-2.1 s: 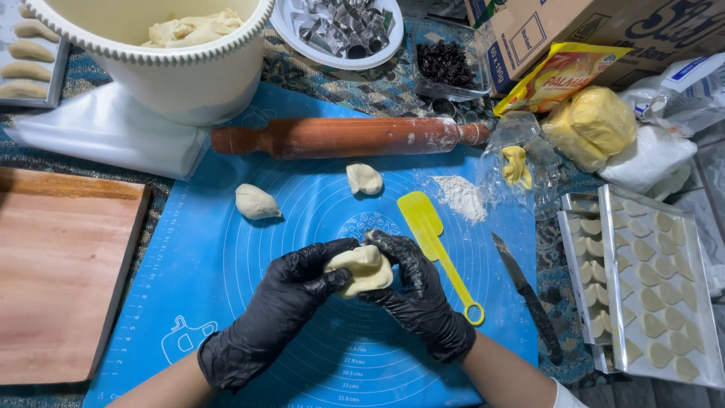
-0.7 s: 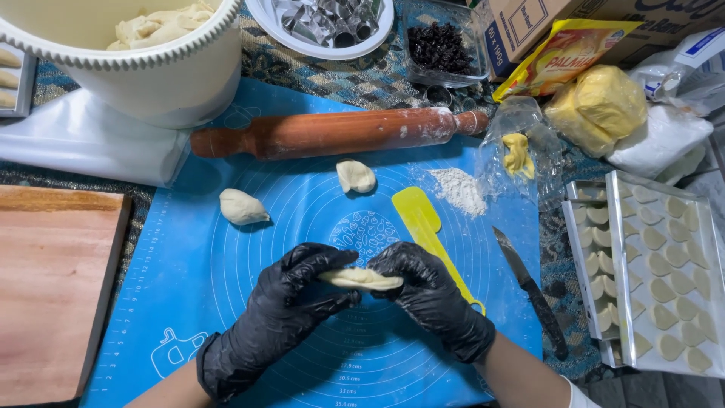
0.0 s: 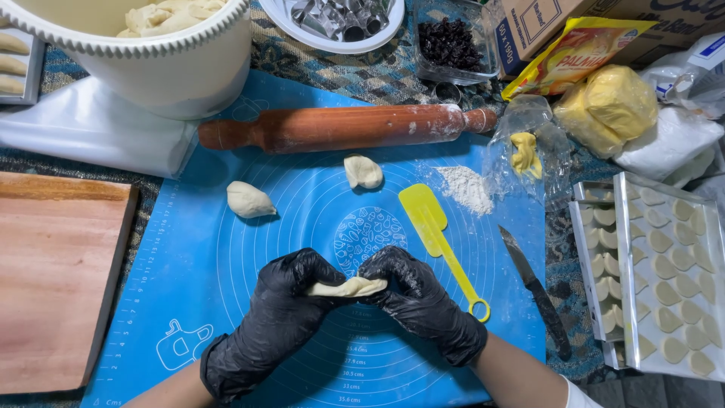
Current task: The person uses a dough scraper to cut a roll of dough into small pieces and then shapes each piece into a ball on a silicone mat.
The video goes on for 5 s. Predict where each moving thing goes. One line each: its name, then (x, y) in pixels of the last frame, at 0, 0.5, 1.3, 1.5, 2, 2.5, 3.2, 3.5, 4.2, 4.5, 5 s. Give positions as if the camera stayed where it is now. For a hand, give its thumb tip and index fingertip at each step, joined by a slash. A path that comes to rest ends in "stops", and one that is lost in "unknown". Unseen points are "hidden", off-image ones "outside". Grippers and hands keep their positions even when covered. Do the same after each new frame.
piece of pale dough: (349, 288) (359, 268) (323, 243) (324, 244) (321, 246) (326, 246) (346, 251) (333, 252) (336, 241) (341, 241) (348, 257)
left hand: (351, 292)/(340, 284) (344, 268)/(360, 267) (305, 244)/(313, 256) (305, 245)/(309, 257) (304, 244)/(309, 250) (308, 244)/(317, 254) (328, 269)/(344, 244) (313, 266)/(340, 232) (309, 257)/(333, 236) (326, 266)/(343, 236) (333, 276)/(350, 246)
right hand: (368, 287)/(365, 273) (395, 252)/(385, 231) (543, 166)/(549, 158) (517, 169)/(524, 170) (535, 176)/(535, 180) (516, 182)/(534, 164) (417, 268)/(383, 236) (385, 261)/(352, 254) (367, 303)/(337, 280) (357, 298)/(338, 271) (384, 284)/(367, 235)

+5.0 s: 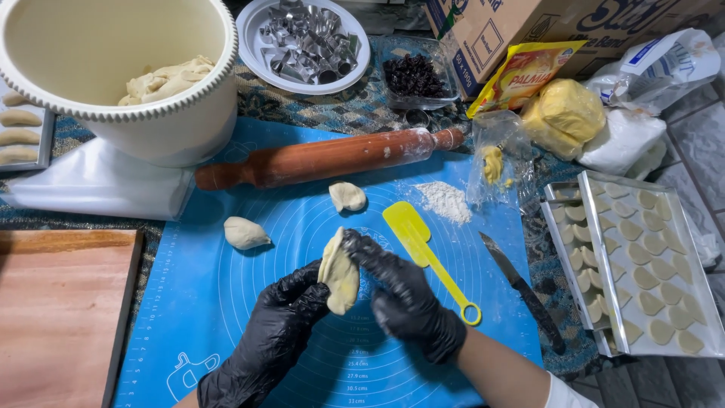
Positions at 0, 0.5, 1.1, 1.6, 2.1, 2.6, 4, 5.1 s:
piece of pale dough: (340, 272) (326, 262) (336, 280) (363, 280) (349, 285) (338, 293) (316, 282) (348, 292)
left hand: (327, 290)/(341, 262) (313, 276)/(326, 250) (312, 299)/(327, 268) (324, 283)/(328, 260) (349, 304)/(351, 259) (323, 299)/(332, 267) (302, 275)/(311, 277) (322, 289)/(341, 268)
right hand: (377, 294)/(354, 249) (387, 286)/(369, 261) (373, 271)/(369, 258) (391, 257)/(386, 250) (363, 292)/(366, 282) (349, 303)/(332, 282) (514, 201)/(519, 185) (355, 284)/(352, 271)

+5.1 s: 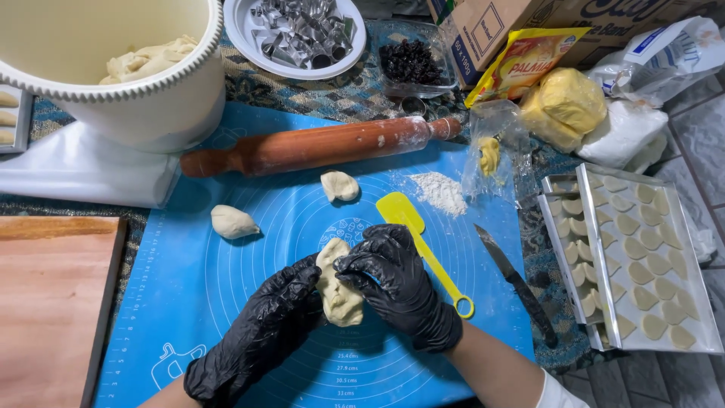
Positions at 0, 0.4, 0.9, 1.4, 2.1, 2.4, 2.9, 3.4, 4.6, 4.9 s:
piece of pale dough: (338, 283) (318, 265) (321, 268) (322, 266) (331, 289) (322, 276) (352, 269) (323, 279) (326, 302) (314, 301)
left hand: (311, 280)/(332, 259) (300, 266)/(318, 232) (297, 265)/(328, 251) (281, 259)/(316, 243) (330, 286)/(336, 267) (327, 287)/(324, 258) (342, 296)/(346, 259) (304, 290)/(318, 267) (329, 286)/(326, 289) (303, 269)/(284, 298)
right hand: (345, 275)/(342, 263) (352, 292)/(330, 281) (362, 282)/(323, 283) (329, 320)/(314, 275) (344, 280)/(342, 279) (328, 292)/(324, 250) (365, 259)/(353, 264) (352, 278)/(345, 262) (338, 304)/(335, 303) (281, 322)/(264, 308)

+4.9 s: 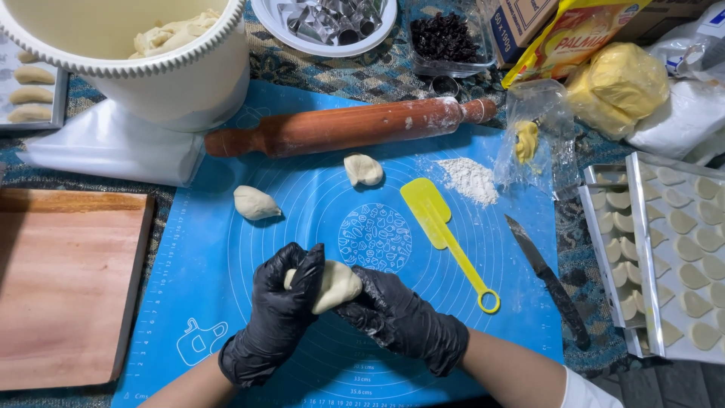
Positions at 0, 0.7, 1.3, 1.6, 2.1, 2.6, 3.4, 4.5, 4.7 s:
piece of pale dough: (331, 284) (361, 258) (344, 265) (347, 249) (366, 264) (335, 277) (359, 264) (370, 268) (366, 281)
left hand: (320, 252)/(300, 280) (359, 278)/(358, 245) (323, 246)/(325, 249) (315, 230)/(314, 226) (352, 281)/(360, 269) (341, 271)/(346, 277) (350, 273)/(355, 259) (343, 264)/(361, 250) (370, 278)/(382, 263)
right hand: (298, 303)/(283, 288) (361, 274)/(352, 274) (360, 285)/(378, 305) (388, 263)/(382, 270) (378, 246)/(380, 237) (364, 286)/(350, 257) (373, 258)/(365, 260) (314, 241)/(313, 226) (376, 284)/(359, 269)

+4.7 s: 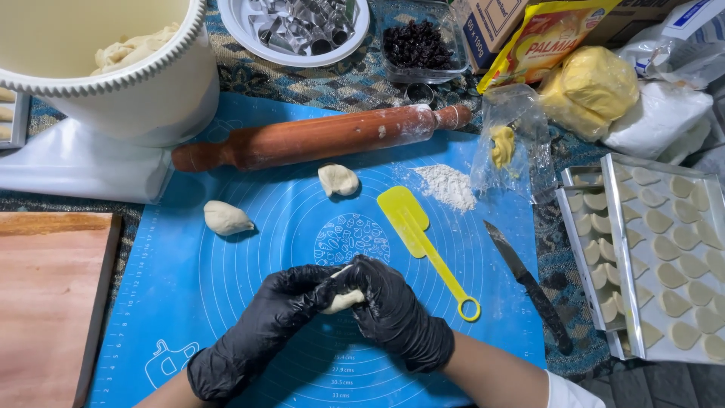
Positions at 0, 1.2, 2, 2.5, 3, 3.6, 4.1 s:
piece of pale dough: (343, 295) (334, 279) (349, 282) (368, 271) (346, 302) (326, 265) (303, 320)
left hand: (344, 292)/(358, 276) (318, 288)/(325, 272) (334, 308)/(336, 305) (365, 324)/(358, 254) (341, 313)/(352, 295) (310, 275)/(299, 251) (297, 291)/(288, 276)
right hand: (355, 297)/(338, 282) (356, 292)/(344, 274) (341, 300)/(342, 260) (372, 256)/(365, 243) (329, 312)/(336, 298) (338, 290)/(343, 243) (320, 341)/(309, 322)

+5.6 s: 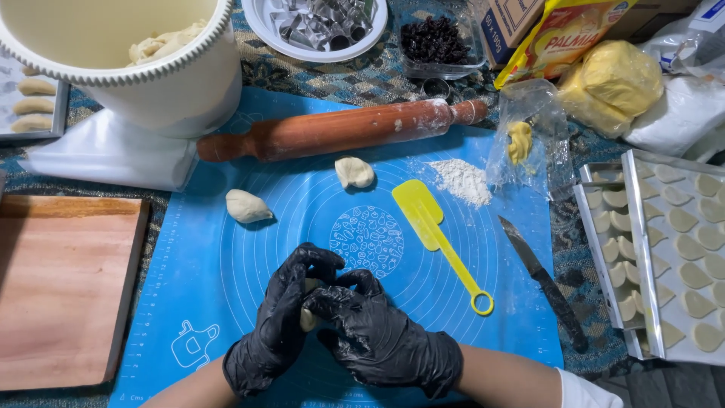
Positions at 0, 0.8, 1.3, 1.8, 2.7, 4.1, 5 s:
piece of pale dough: (309, 306) (285, 282) (299, 295) (299, 288) (332, 324) (388, 274) (364, 296)
left hand: (308, 283)/(337, 267) (254, 259)/(260, 282) (291, 250)/(306, 287) (324, 265)/(334, 242) (350, 286)/(360, 281) (287, 244)/(312, 214) (330, 262)/(345, 245)
right hand: (328, 332)/(302, 305) (324, 320)/(305, 295) (337, 330)/(306, 298) (330, 312)/(323, 295) (338, 329)/(343, 310) (387, 245)/(380, 239) (330, 300)/(331, 290)

